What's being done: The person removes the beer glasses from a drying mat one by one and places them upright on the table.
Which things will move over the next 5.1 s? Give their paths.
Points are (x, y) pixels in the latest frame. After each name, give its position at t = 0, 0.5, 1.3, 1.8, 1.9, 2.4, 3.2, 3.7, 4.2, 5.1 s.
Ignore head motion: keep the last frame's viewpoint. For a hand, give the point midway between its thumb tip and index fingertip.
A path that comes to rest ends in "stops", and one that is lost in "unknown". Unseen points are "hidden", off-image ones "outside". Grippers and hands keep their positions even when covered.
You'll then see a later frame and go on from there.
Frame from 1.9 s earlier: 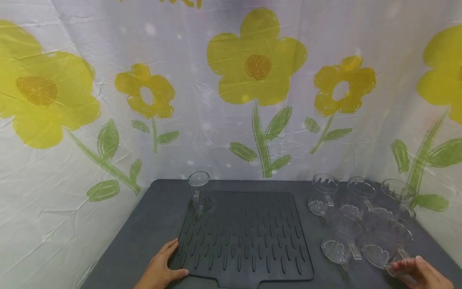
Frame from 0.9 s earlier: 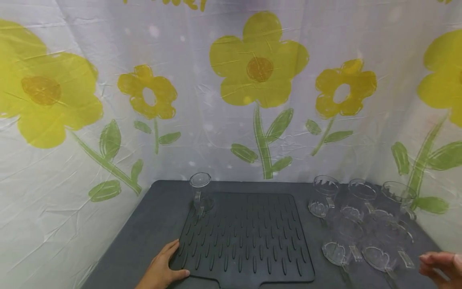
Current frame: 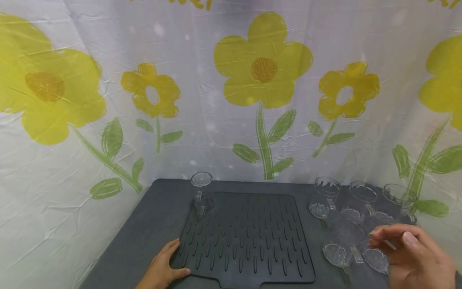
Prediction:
right hand: (387, 230) (339, 214) (270, 197) (245, 193) (241, 193) (225, 193) (207, 199) (200, 200) (195, 199) (195, 204)

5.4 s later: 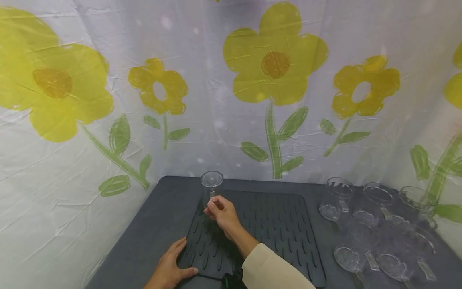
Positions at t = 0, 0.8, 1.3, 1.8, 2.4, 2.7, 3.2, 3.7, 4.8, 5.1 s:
clear beer glass with handle: (213, 190) (230, 191) (245, 194) (264, 200) (288, 204) (293, 204) (292, 208) (297, 214) (300, 217) (294, 218)
right hand: (204, 204) (220, 209) (235, 212) (252, 220) (274, 222) (282, 224) (289, 225) (288, 230) (279, 241) (274, 242)

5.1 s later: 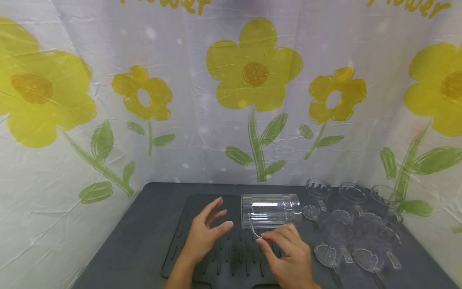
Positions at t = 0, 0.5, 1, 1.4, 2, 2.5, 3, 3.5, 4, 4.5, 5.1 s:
clear beer glass with handle: (271, 212) (265, 213) (260, 215) (255, 210) (259, 208) (264, 211) (262, 214) (262, 216) (264, 214) (282, 206) (313, 201)
left hand: (222, 209) (230, 207) (232, 211) (228, 207) (235, 212) (242, 220) (245, 225) (248, 227) (244, 223) (218, 216) (192, 220)
right hand: (255, 239) (251, 241) (249, 240) (270, 223) (271, 223) (274, 221) (264, 228) (260, 235) (261, 235) (282, 228) (320, 225)

